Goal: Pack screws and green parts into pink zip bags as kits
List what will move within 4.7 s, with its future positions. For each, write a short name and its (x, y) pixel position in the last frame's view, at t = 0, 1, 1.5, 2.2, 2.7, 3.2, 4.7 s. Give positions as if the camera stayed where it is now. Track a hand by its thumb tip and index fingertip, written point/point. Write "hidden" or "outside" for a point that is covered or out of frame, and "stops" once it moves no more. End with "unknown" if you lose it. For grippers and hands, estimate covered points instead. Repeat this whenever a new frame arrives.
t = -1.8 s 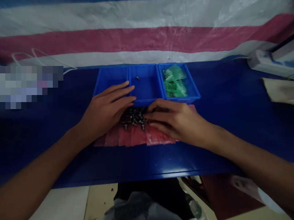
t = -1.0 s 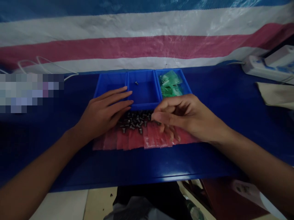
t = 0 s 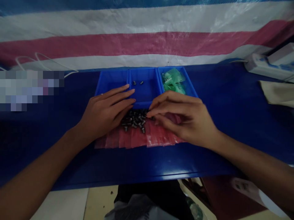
small black screw: (153, 118) (142, 83) hidden hidden hidden hidden hidden
small black screw: hidden hidden (146, 125) (145, 94) hidden hidden hidden
right hand: (152, 117)/(145, 119) (143, 131)/(139, 128) (144, 128)/(143, 130) (161, 96)/(152, 91) (142, 133)/(139, 136) (146, 124)/(140, 126) (149, 121)/(139, 120)

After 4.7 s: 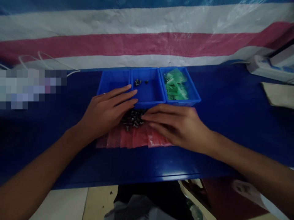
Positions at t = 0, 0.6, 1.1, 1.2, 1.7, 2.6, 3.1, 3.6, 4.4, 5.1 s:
small black screw: hidden (148, 122) (154, 104) (147, 95) hidden hidden hidden hidden hidden hidden
small black screw: hidden hidden hidden hidden hidden (151, 118) (155, 109) (143, 81) stops
small black screw: hidden hidden hidden hidden hidden hidden hidden (138, 124) (153, 95) hidden
right hand: (151, 121)/(140, 119) (151, 121)/(142, 125) (158, 99)/(155, 107) (164, 94)/(155, 96) (146, 126)/(144, 130) (153, 117)/(143, 119) (158, 105)/(154, 108) (145, 130)/(135, 126) (162, 96)/(155, 92) (150, 122)/(147, 121)

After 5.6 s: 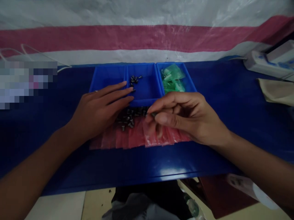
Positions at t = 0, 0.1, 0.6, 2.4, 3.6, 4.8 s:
small black screw: (154, 115) (158, 118) (164, 105) hidden hidden hidden
right hand: (152, 123)/(150, 120) (151, 123)/(151, 117) (153, 96)/(158, 108) (154, 119)/(149, 121) (162, 96)/(154, 92) (148, 121)/(140, 122)

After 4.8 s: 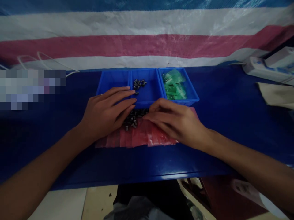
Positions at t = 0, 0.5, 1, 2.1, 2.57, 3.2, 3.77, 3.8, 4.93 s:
small black screw: hidden hidden hidden (148, 121) (150, 116) (163, 124) (147, 82) (147, 82) hidden
right hand: (151, 120)/(144, 121) (150, 129)/(156, 134) (149, 122)/(140, 119) (150, 121)/(148, 126) (152, 118)/(149, 116) (150, 120)/(160, 126) (154, 117)/(141, 115) (153, 120)/(140, 117) (152, 133)/(158, 133)

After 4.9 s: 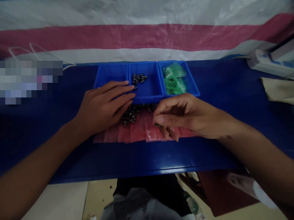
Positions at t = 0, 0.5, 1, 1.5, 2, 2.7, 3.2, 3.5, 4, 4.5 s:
small black screw: hidden hidden (151, 113) (153, 90) hidden hidden hidden hidden hidden hidden
small black screw: hidden hidden hidden hidden hidden (153, 124) (148, 72) hidden hidden hidden
right hand: (149, 129)/(156, 128) (156, 114)/(145, 114) (153, 113)/(142, 118) (162, 88)/(157, 92) (154, 115)/(146, 117) (147, 128)/(159, 134) unknown

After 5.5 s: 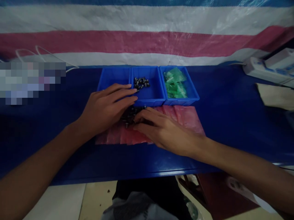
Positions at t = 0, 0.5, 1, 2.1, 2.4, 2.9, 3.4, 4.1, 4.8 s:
small black screw: hidden (149, 121) (149, 121) (156, 120) hidden hidden hidden hidden hidden
small black screw: hidden hidden hidden hidden hidden hidden hidden (142, 109) (158, 129)
right hand: (141, 127)/(133, 132) (151, 111)/(145, 113) (152, 122)/(156, 123) (154, 133)/(164, 125) (151, 123)/(164, 125) (145, 126)/(130, 121) (144, 120)/(137, 122) (148, 120)/(142, 118) (142, 124)/(159, 137)

